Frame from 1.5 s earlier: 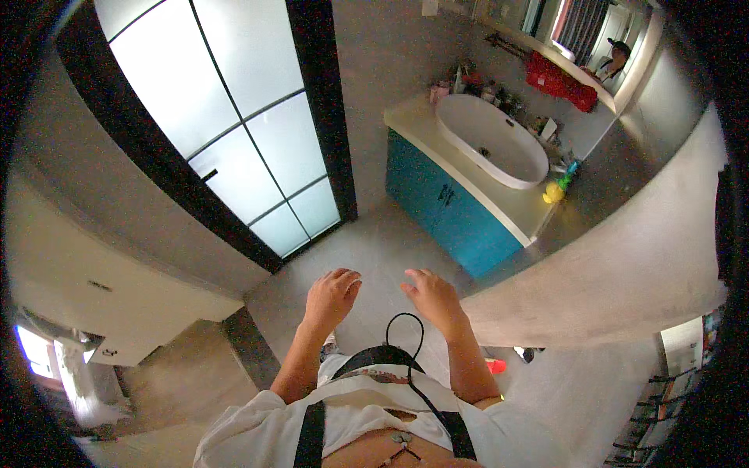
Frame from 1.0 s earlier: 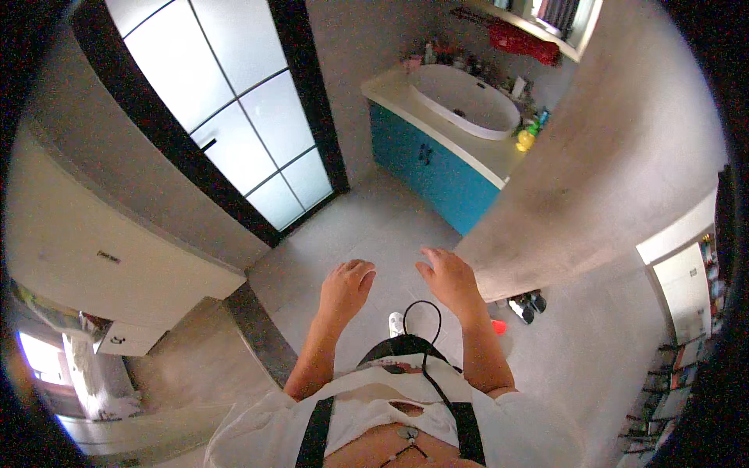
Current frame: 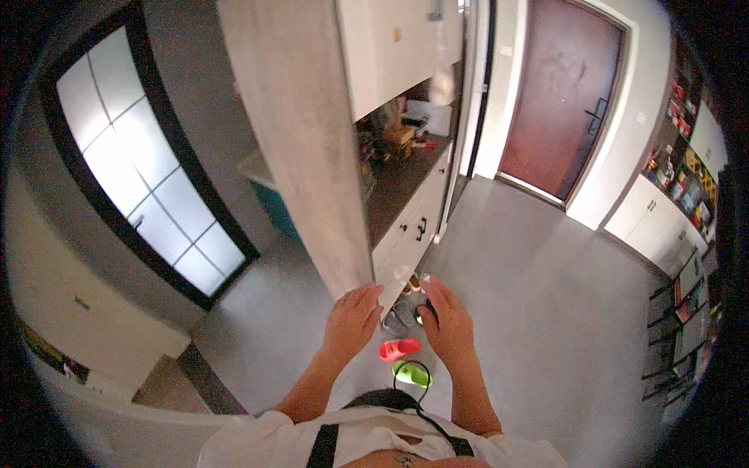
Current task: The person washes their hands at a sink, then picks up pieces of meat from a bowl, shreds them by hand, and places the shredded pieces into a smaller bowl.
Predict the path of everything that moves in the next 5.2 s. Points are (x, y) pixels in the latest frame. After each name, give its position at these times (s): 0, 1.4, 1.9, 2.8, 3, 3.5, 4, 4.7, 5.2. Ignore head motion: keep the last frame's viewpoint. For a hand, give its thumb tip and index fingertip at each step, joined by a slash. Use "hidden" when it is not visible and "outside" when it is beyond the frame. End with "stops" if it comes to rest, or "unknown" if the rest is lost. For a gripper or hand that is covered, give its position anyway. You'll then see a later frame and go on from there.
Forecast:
left hand: (378, 315)/(378, 295) (570, 217)/(568, 205) (532, 136)/(529, 128) (489, 75)/(489, 71) (486, 70)/(486, 66) (477, 72)/(477, 68) (424, 73)/(424, 69) (366, 69)/(366, 66) (351, 73)/(352, 70)
right hand: (422, 313)/(427, 286) (587, 214)/(587, 201) (551, 133)/(550, 124) (501, 71)/(502, 64) (499, 67)/(499, 59) (503, 62)/(502, 60) (437, 66)/(436, 63) (374, 66)/(372, 64) (358, 67)/(357, 66)

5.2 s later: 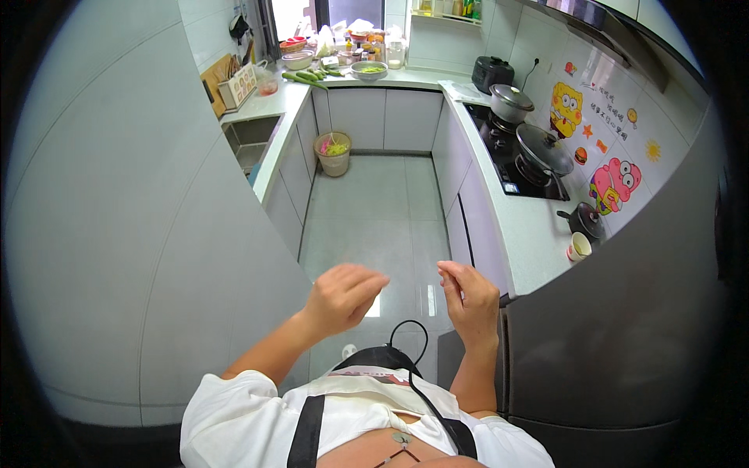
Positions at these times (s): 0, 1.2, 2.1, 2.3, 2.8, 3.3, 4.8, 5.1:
left hand: (371, 288)/(382, 282) (331, 329)/(330, 320) (322, 414)/(327, 409) (335, 435)/(341, 432) outside outside (295, 192)/(295, 189) (285, 141)/(284, 140)
right hand: (446, 274)/(446, 266) (393, 250)/(390, 245) (420, 397)/(420, 391) (432, 425)/(432, 417) (444, 461)/(445, 452) outside (360, 161)/(361, 159) (338, 117)/(340, 117)

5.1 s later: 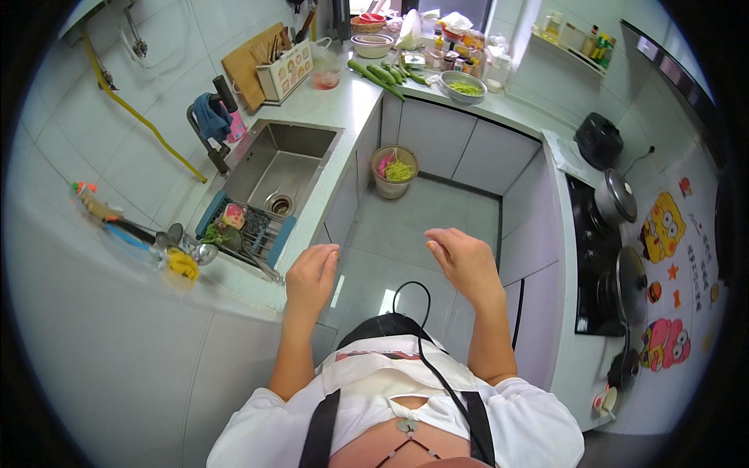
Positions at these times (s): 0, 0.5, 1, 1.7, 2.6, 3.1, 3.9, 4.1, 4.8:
left hand: (333, 256)/(333, 250) (294, 178)/(291, 176) (272, 164)/(266, 163) (243, 159)/(240, 159) (235, 161)/(231, 162) (243, 155)/(241, 157) (234, 152)/(245, 156) (233, 154)/(244, 157) (254, 139)/(253, 150)
right hand: (432, 245)/(433, 239) (357, 127)/(355, 128) (292, 117)/(287, 118) (244, 147)/(233, 144) (232, 155)/(233, 155) (277, 138)/(273, 138) (312, 129)/(310, 130) (313, 132)/(310, 133) (300, 141)/(300, 143)

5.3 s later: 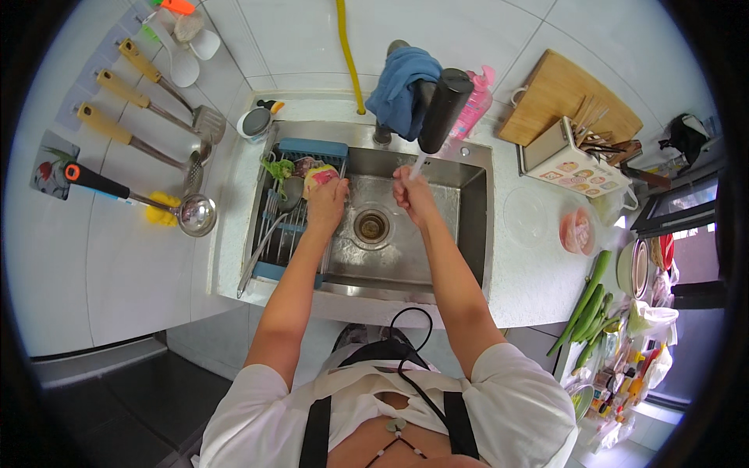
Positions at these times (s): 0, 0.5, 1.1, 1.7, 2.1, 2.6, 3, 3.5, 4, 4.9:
left hand: (344, 181)/(344, 186) (339, 191)/(340, 183) (347, 195)/(349, 194) (411, 175)/(403, 181) (437, 185)/(430, 185) (362, 176)/(363, 171) (373, 189)/(373, 179) (369, 184)/(366, 176) (362, 212)/(362, 206) (383, 239)/(380, 223)
right hand: (404, 169)/(398, 178) (388, 144)/(393, 155) (424, 159)/(419, 171) (466, 189)/(459, 202) (473, 201)/(470, 218) (417, 166)/(411, 175) (422, 163)/(415, 156) (418, 133)/(415, 121) (416, 203)/(418, 191) (506, 305)/(520, 290)

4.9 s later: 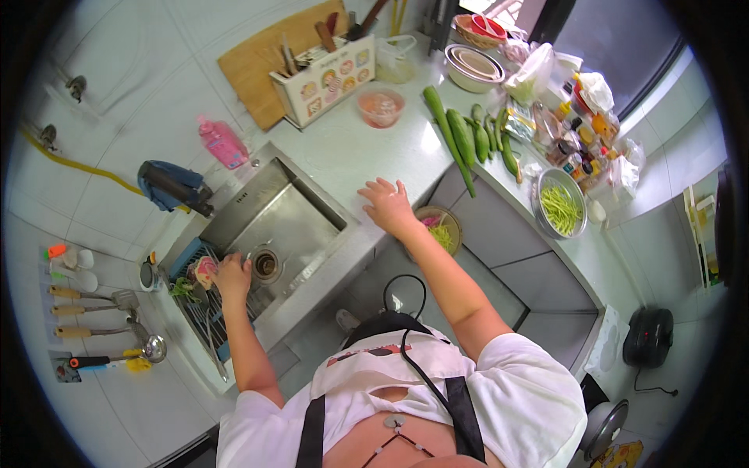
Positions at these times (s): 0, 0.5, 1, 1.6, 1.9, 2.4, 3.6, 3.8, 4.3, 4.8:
pink plastic bowl of meat: (380, 106) (380, 106) (380, 106) (379, 109) (378, 111) (383, 133) (368, 179) stops
left hand: (250, 265)/(242, 259) (338, 232)/(329, 223) (354, 193)/(348, 187) (367, 124)/(360, 126) (369, 123)/(357, 124) (367, 148)/(358, 145) (338, 198)/(332, 194) (344, 200)/(337, 194) (354, 192)/(351, 187) (355, 192)/(353, 187)
right hand: (364, 211)/(361, 192) (475, 205)/(475, 191) (469, 182)/(469, 169) (461, 159)/(459, 147) (459, 159)/(456, 148) (458, 165)/(453, 154) (422, 170)/(417, 164) (405, 172)/(401, 165) (388, 179)/(378, 171) (381, 182)/(371, 177)

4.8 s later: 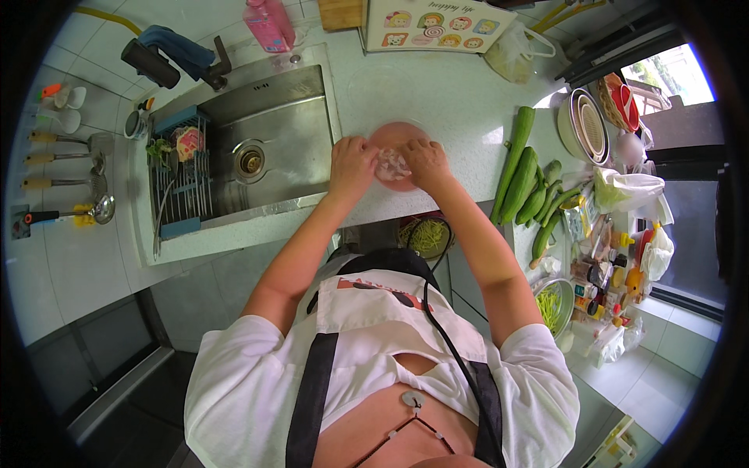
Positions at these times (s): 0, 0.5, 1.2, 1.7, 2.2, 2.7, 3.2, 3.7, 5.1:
left hand: (374, 160)/(376, 153) (373, 163)/(375, 154) (374, 160)/(377, 151) (370, 152)/(376, 144) (361, 145)/(362, 139) (318, 155)/(320, 143) (220, 203)/(211, 207) (210, 224)/(211, 214) (300, 434)/(308, 432)
right hand: (410, 163)/(403, 152) (400, 168)/(395, 150) (419, 166)/(420, 149) (419, 157)/(419, 144) (407, 159)/(408, 147) (380, 166)/(387, 148) (299, 239)/(302, 245) (259, 280)/(265, 266) (290, 452)/(296, 449)

